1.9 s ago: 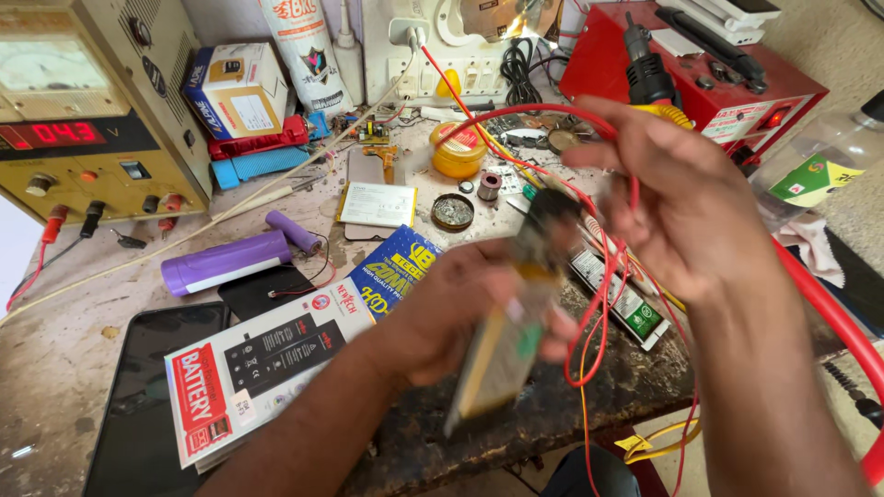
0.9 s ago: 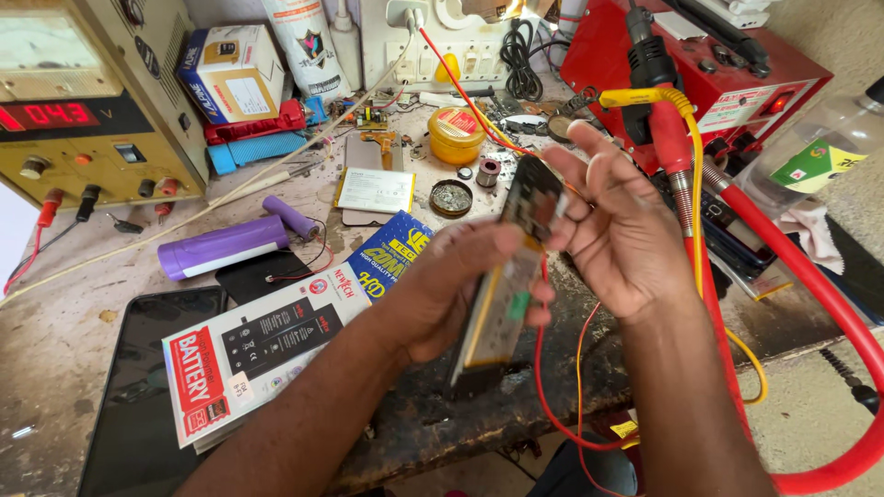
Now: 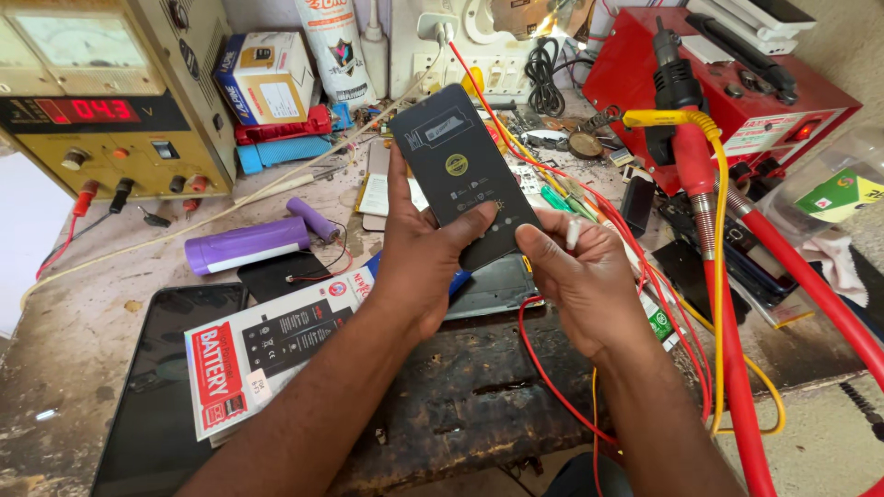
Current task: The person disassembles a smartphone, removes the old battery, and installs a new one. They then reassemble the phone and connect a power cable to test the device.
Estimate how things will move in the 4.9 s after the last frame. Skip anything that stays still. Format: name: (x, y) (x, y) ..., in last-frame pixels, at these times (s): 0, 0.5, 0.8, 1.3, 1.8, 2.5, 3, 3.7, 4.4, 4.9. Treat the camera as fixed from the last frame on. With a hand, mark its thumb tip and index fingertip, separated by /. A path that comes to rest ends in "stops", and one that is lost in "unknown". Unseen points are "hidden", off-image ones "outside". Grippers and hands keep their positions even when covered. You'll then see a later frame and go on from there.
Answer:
black smartphone: (463, 175) (457, 191) (457, 192) (448, 182) (439, 174) (465, 186) (479, 191) (520, 222) (569, 216) (572, 221)
red charging cable: (550, 384) (548, 379) (549, 381) (548, 381) (533, 358) (496, 330) (502, 341) (549, 378) stops
white and red battery package: (276, 351) (276, 351) (276, 351) (276, 351) (276, 351) (276, 351) (276, 351) (276, 351) (334, 332) (420, 294)
blue screen package: (453, 280) (453, 280) (453, 280) (453, 280) (453, 280) (453, 280) (453, 280) (453, 280) (453, 280) (466, 246)
left hand: (491, 210)/(403, 140) (468, 191)/(458, 174) (479, 196)/(464, 174) (485, 206)/(441, 152) (480, 193)/(456, 170) (445, 170)/(507, 186) (411, 181)/(518, 189) (489, 201)/(533, 210) (359, 405)/(316, 280) (457, 337)/(385, 227)
right hand: (524, 226)/(514, 213) (528, 244)/(529, 215) (507, 253)/(513, 234) (515, 250)/(500, 245) (512, 261)/(494, 273) (507, 278)/(486, 286) (507, 294)/(495, 299) (568, 229)/(528, 222) (574, 233)/(570, 208) (573, 237)/(569, 215)

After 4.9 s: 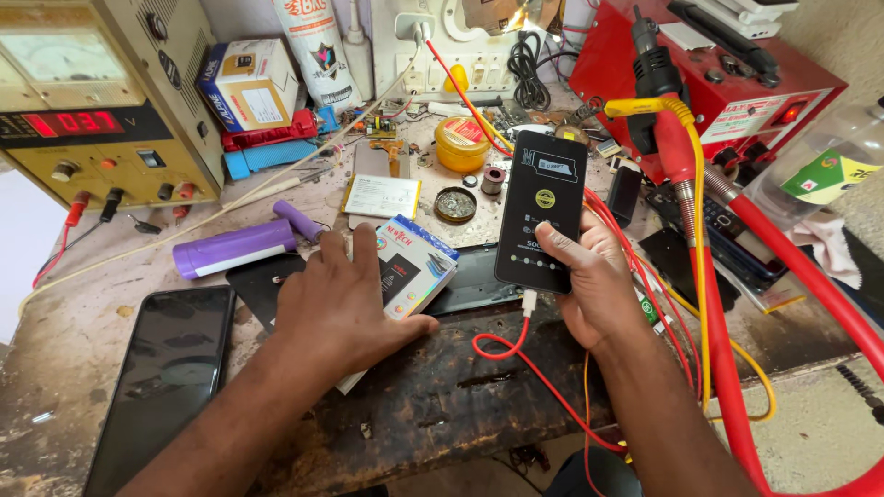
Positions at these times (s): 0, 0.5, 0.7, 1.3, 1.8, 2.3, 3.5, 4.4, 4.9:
black smartphone: (540, 211) (545, 212) (543, 215) (528, 216) (501, 164) (498, 167) (494, 169) (492, 183) (503, 194)
white and red battery package: (380, 287) (376, 276) (199, 212) (65, 346) stops
blue screen package: (421, 237) (429, 224) (162, 342) (112, 339) stops
left hand: (431, 331)/(357, 226) (410, 312)/(349, 217) (228, 274)/(141, 202) (178, 253)/(92, 244) (484, 201)/(483, 170) (476, 215)/(476, 175) (456, 178)/(477, 180) (451, 183)/(481, 195) (463, 197)/(475, 192)
right hand: (541, 227)/(538, 205) (546, 224)/(544, 201) (544, 228)/(542, 205) (525, 233)/(525, 208) (502, 194)/(504, 161) (546, 161)/(511, 157) (539, 157)/(505, 156) (540, 172)/(516, 181) (546, 181)/(523, 180)

